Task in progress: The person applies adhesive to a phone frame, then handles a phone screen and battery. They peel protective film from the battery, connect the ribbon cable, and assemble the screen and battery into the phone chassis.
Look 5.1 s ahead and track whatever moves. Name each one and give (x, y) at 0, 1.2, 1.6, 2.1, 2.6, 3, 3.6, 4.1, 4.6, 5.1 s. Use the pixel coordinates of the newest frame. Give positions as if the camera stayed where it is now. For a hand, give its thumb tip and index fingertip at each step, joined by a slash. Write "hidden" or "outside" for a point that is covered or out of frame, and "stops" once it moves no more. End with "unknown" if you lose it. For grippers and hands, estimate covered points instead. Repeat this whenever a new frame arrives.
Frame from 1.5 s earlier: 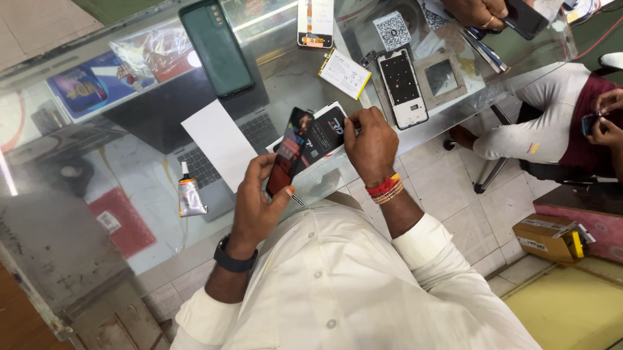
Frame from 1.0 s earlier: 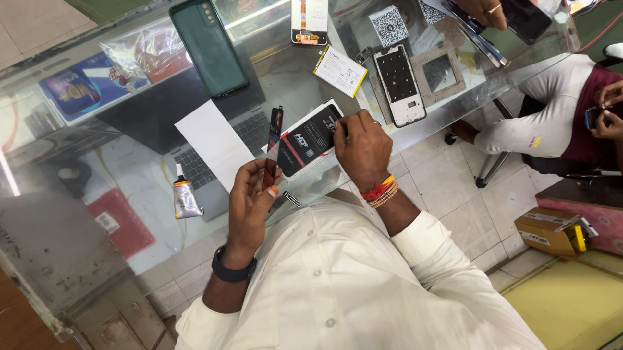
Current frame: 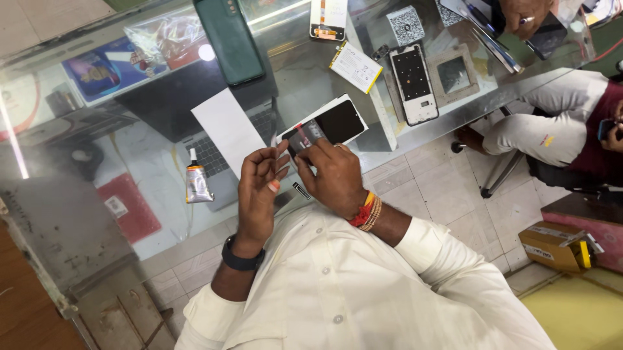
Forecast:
clear tempered glass screen protector: (274, 138) (225, 167) (203, 200) (210, 222) (243, 207) (231, 214) (63, 307) (214, 201) (323, 138) (318, 137)
black backing sheet with colorful print: (274, 138) (225, 166) (205, 198) (213, 218) (246, 203) (234, 206) (144, 144) (165, 128) stops
clear protective film with white logo and red tab: (304, 138) (277, 161) (251, 190) (225, 210) (225, 210) (225, 210) (225, 210) (225, 210) hidden hidden
left hand: (275, 179)/(273, 151) (236, 207)/(232, 174) (210, 240)/(205, 200) (220, 259)/(179, 224) (243, 238)/(209, 203) (256, 237)/(206, 205) (114, 278)/(31, 275) (217, 227)/(165, 209) (304, 173)/(294, 126) (300, 174)/(285, 131)
right hand: (297, 161)/(303, 158) (339, 148)/(318, 99) (339, 147)/(318, 95) (331, 145)/(321, 109) (281, 176)/(279, 183) (245, 206)/(242, 212) (175, 112)/(179, 122) (274, 118)/(266, 99) (351, 156)/(353, 88) (353, 142)/(339, 79)

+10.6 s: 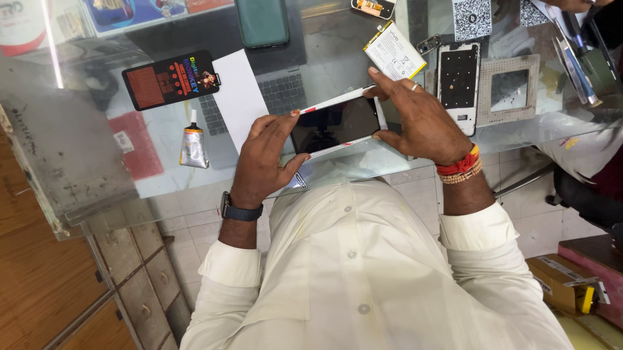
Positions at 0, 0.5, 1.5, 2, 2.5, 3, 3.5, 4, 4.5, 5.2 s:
left hand: (309, 159)/(296, 111) (307, 158)/(295, 113) (309, 159)/(296, 113) (310, 159)/(297, 115) (309, 160)/(297, 116) (307, 158)/(298, 117) (310, 160)/(297, 113) (313, 170)/(284, 97) (303, 173)/(260, 101) (306, 165)/(275, 108)
right hand: (374, 140)/(373, 68) (376, 139)/(371, 68) (376, 138)/(370, 65) (377, 139)/(371, 61) (378, 138)/(369, 58) (378, 136)/(367, 59) (379, 137)/(366, 59) (379, 139)/(367, 56) (388, 141)/(383, 52) (430, 121)/(434, 92)

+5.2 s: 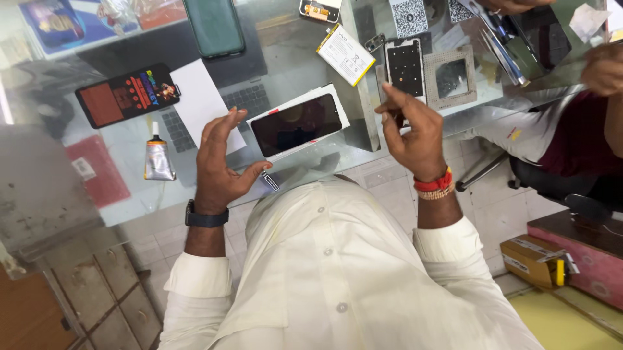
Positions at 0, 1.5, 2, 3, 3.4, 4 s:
left hand: (275, 167)/(238, 113) (259, 157)/(215, 119) (250, 152)/(205, 119) (266, 147)/(249, 136) (257, 144)/(245, 131) (290, 162)/(267, 107)
right hand: (387, 112)/(386, 83) (369, 173)/(376, 177) (434, 325)/(411, 317) (351, 121)/(347, 118) (344, 121)/(339, 113) (361, 120)/(357, 112)

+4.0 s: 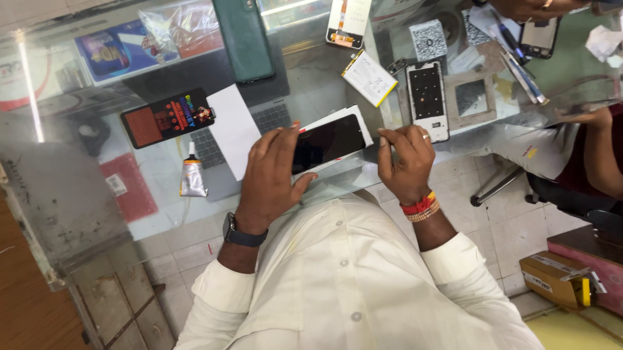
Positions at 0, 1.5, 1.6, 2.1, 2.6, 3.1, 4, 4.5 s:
phone display panel with orange back and ribbon cable: (322, 145) (325, 135) (335, 139) (356, 138) (340, 145) (338, 135) (327, 140) (328, 139)
left hand: (315, 179)/(296, 127) (294, 149)/(333, 124) (299, 146)/(344, 125) (317, 141)/(363, 132) (277, 138)/(300, 140) (295, 162)/(288, 152) (277, 149)/(276, 143) (277, 149)/(275, 144)
right hand: (384, 139)/(380, 131) (375, 159)/(359, 111) (378, 161)/(344, 102) (391, 141)/(353, 118) (369, 135)/(369, 119) (363, 132)/(369, 119) (336, 142)/(330, 126) (293, 142)/(297, 131)

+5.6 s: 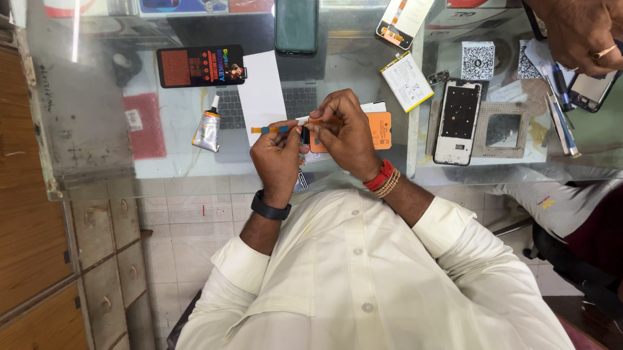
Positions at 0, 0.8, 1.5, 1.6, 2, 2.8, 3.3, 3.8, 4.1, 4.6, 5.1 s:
right hand: (317, 126)/(326, 117) (316, 126)/(327, 121) (315, 128)/(327, 123) (316, 128)/(327, 123) (316, 127)/(328, 124) (317, 129)/(327, 125) (312, 131)/(320, 124) (322, 145)/(326, 139) (337, 173)/(342, 168) (383, 225)/(375, 214) (378, 190)/(380, 172)

